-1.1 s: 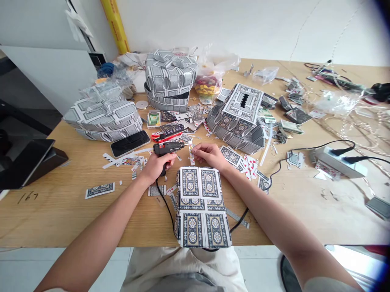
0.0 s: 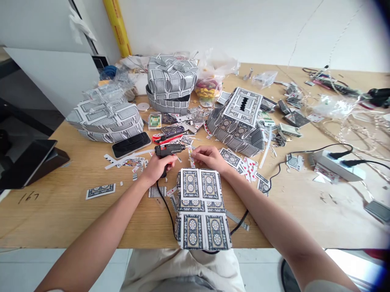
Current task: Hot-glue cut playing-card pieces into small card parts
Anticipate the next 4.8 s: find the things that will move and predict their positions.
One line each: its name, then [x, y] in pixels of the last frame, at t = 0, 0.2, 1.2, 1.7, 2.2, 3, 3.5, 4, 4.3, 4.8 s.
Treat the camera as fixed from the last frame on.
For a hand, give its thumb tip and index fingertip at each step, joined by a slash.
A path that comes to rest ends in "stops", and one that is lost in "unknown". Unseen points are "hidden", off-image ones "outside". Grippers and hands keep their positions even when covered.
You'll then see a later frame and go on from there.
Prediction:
card strip with black pips: [192, 157] [193, 157] [192, 157] [191, 156] [192, 156] [191, 157] [191, 157] [194, 156] [198, 149] [202, 148]
right hand: [191, 155]/[192, 158] [192, 153]/[193, 157] [192, 153]/[193, 157] [191, 156]/[192, 160] [192, 152]/[193, 157] [190, 155]/[191, 158] [191, 154]/[191, 157] [193, 152]/[194, 155] [199, 144]/[203, 144] [202, 141]/[203, 144]

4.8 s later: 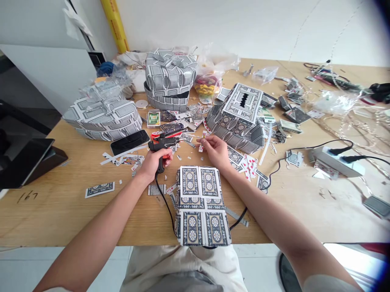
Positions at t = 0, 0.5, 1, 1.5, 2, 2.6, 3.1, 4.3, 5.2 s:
right hand: [201, 139]/[203, 142] [201, 140]/[204, 141] [196, 146]/[196, 148] [197, 148]/[196, 149] [199, 149]/[197, 150] [199, 149]/[195, 148] stops

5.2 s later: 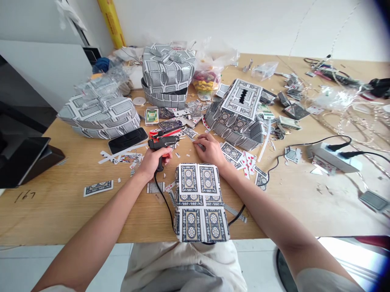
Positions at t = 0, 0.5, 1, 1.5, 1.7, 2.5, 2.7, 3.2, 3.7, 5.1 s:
card strip with black pips: [200, 145] [203, 141] [204, 141] [205, 140] [206, 141] [214, 140] [216, 139] [212, 141] [211, 144] [210, 144]
right hand: [195, 145]/[192, 145] [199, 141]/[197, 137] [201, 141]/[200, 137] [201, 141]/[201, 132] [204, 140]/[201, 132] [209, 135]/[206, 135] [211, 134]/[209, 135] [205, 136]/[205, 135] [203, 139]/[202, 138] [203, 139]/[203, 138]

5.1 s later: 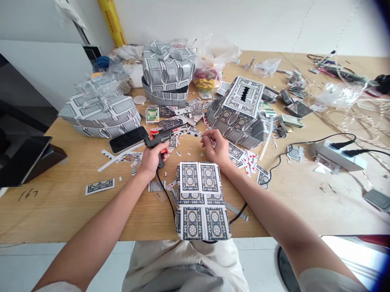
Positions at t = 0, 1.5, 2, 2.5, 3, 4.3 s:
card strip with black pips: [211, 142] [192, 141] [205, 137] [204, 142] [201, 144] [199, 136]
left hand: [169, 143]/[167, 151] [157, 137]/[161, 146] [158, 137]/[161, 146] [158, 139]/[161, 146] [159, 139]/[161, 147] [172, 146]/[171, 155]
right hand: [204, 137]/[204, 137] [203, 139]/[203, 139] [202, 135]/[205, 137] [198, 139]/[201, 142] [196, 143]/[198, 144] [201, 138]/[202, 136]

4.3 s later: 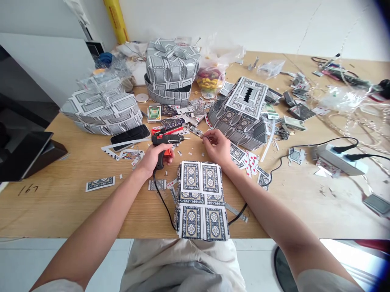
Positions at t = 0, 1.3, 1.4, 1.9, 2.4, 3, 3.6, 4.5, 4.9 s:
black hot glue gun: [163, 141] [155, 138] [154, 139] [155, 139] [155, 138] [154, 139] [135, 191] [136, 195] [142, 193]
card strip with black pips: [201, 136] [187, 144] [185, 145] [177, 146] [181, 140] [194, 131] [235, 167] [241, 178] [240, 185]
left hand: [173, 145]/[173, 154] [173, 142]/[167, 142] [172, 141]/[167, 141] [171, 141]/[166, 143] [167, 135]/[164, 140] [158, 134]/[159, 143] [145, 192]/[147, 188] [140, 207]/[146, 196] [144, 201]/[148, 207]
right hand: [203, 138]/[204, 136] [193, 143]/[194, 146] [192, 143]/[194, 146] [181, 153]/[184, 152] [178, 139]/[183, 140] [196, 129]/[194, 131] [236, 157]/[224, 159] [213, 193]/[225, 182] [234, 213]/[229, 198]

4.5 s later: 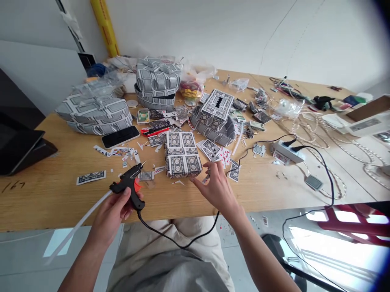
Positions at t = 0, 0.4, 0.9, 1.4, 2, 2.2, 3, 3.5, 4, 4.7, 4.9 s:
black hot glue gun: [128, 182] [133, 181] [129, 182] [151, 198] [122, 185] [123, 188] [141, 209] [146, 209] [146, 207] [118, 193] [119, 191]
card strip with black pips: [214, 165] [215, 172] [212, 173] [186, 180] [179, 199] [176, 197] [186, 194] stops
card strip with red pips: [211, 193] [211, 193] [212, 188] [178, 209] [152, 191] stops
left hand: [132, 187]/[136, 186] [135, 185]/[138, 195] [134, 189]/[135, 192] [172, 201]/[167, 200] [145, 186]/[136, 187] [145, 189]/[136, 191] [151, 208]/[144, 227] [155, 208]/[150, 219] [157, 205]/[151, 220] [139, 193]/[131, 196] [135, 188]/[129, 193]
right hand: [194, 179]/[203, 169] [211, 195]/[207, 184] [214, 189]/[208, 187] [176, 203]/[179, 204] [197, 199]/[182, 187] [188, 198]/[178, 193] [179, 207]/[168, 196] [179, 207]/[170, 197] stops

